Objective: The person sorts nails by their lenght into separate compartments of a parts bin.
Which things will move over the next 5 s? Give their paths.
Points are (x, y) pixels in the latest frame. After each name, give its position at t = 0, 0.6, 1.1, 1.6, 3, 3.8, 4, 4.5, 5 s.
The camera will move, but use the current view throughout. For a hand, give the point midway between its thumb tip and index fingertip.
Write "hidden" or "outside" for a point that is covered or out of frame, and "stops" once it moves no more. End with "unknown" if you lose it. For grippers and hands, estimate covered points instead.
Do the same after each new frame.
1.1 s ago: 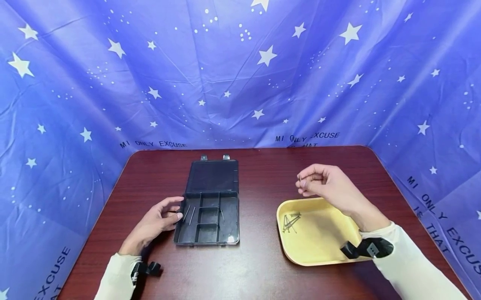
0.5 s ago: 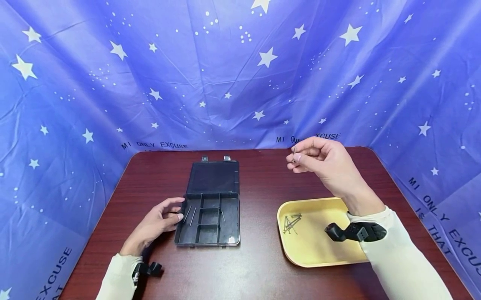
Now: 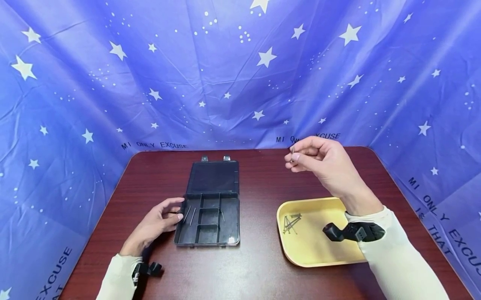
short metal nail: (292, 155) (260, 171) (228, 191) (224, 207) (225, 213) stops
right hand: (295, 157) (262, 169) (229, 188) (226, 205) (267, 187) (294, 214) (295, 222) (297, 229) (299, 233)

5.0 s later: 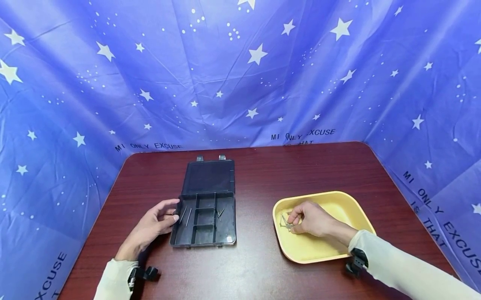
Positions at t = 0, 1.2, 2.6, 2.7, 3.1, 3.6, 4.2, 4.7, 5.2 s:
long metal nail: (289, 225) (293, 217) (284, 165) (280, 160) (271, 146) (267, 147) (226, 170) (194, 189) (186, 208)
right hand: (295, 231) (295, 219) (284, 161) (282, 157) (275, 142) (270, 144) (226, 165) (194, 184) (186, 203)

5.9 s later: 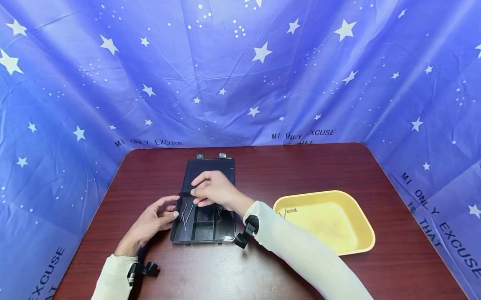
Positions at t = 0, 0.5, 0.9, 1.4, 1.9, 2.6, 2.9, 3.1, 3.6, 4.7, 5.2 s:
short metal nail: (286, 239) (286, 239) (286, 239) (286, 239) (286, 239) (288, 241) (288, 240) (288, 239) (289, 228) (299, 185) (292, 167)
right hand: (193, 190) (224, 172) (263, 173) (286, 199) (287, 233) (290, 243) (293, 242) (293, 241) (291, 230) (300, 188) (294, 167)

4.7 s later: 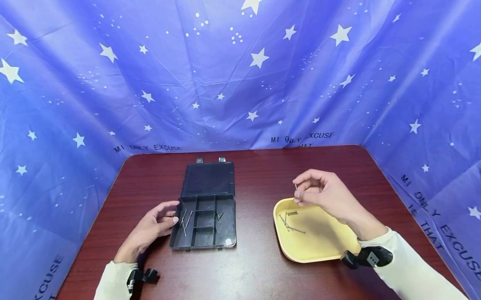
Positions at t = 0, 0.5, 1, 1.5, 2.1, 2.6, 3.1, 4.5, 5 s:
short metal nail: (297, 189) (289, 170) (285, 158) (282, 155) (242, 169) (224, 191) (223, 208) (221, 212) (221, 212)
right hand: (299, 192) (292, 171) (288, 158) (284, 155) (244, 169) (225, 192) (224, 206) (246, 190) (273, 191)

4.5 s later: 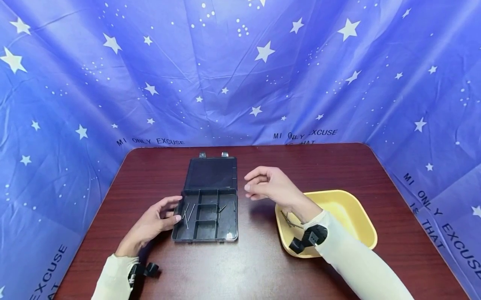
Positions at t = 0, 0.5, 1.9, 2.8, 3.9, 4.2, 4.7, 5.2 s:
long metal nail: (294, 225) (294, 225) (296, 227) (296, 222) (297, 189) (291, 175) (284, 157) (280, 159)
right hand: (249, 185) (276, 187) (300, 228) (301, 227) (298, 189) (292, 174) (284, 157) (279, 158)

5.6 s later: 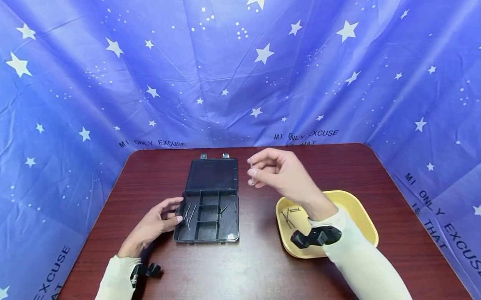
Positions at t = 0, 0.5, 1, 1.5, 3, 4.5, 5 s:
long metal nail: (252, 172) (215, 191) (195, 206) (191, 211) stops
right hand: (252, 170) (214, 188) (194, 204) (195, 203) (279, 189) (293, 223) (294, 214)

